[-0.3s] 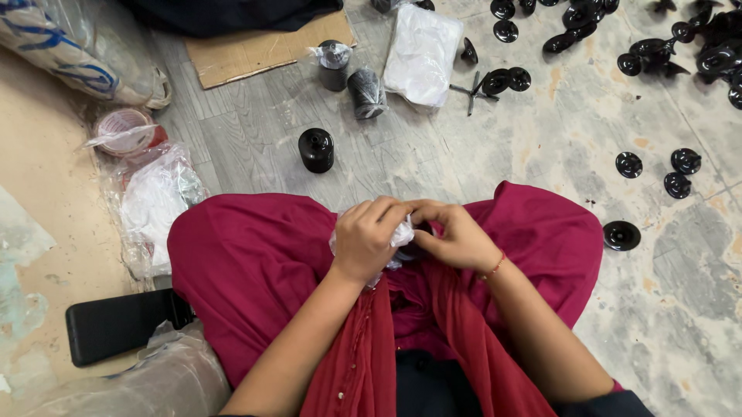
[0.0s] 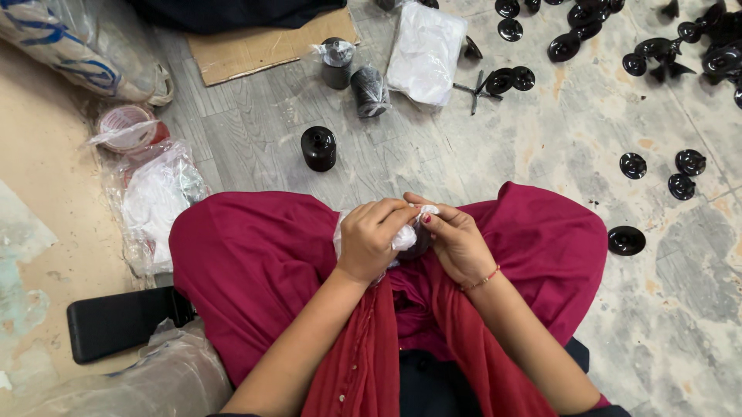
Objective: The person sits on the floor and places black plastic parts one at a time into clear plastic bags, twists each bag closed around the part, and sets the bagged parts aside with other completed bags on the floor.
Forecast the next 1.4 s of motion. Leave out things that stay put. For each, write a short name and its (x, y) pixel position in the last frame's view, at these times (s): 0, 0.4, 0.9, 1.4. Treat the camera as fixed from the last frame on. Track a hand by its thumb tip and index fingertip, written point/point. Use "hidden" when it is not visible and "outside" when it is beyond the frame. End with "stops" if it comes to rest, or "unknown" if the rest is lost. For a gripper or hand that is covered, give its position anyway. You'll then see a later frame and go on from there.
black plastic part in a clear bag: (414, 237) (413, 230) (402, 210) (401, 230)
crumpled bunch of clear plastic bags: (373, 242) (368, 237) (364, 255) (365, 256)
left hand: (410, 222)/(414, 210) (402, 218)/(411, 204) (393, 202)/(397, 201) (401, 212)/(400, 207)
right hand: (429, 216)/(419, 209) (421, 201)/(419, 208) (413, 182)/(415, 181) (401, 206)/(402, 208)

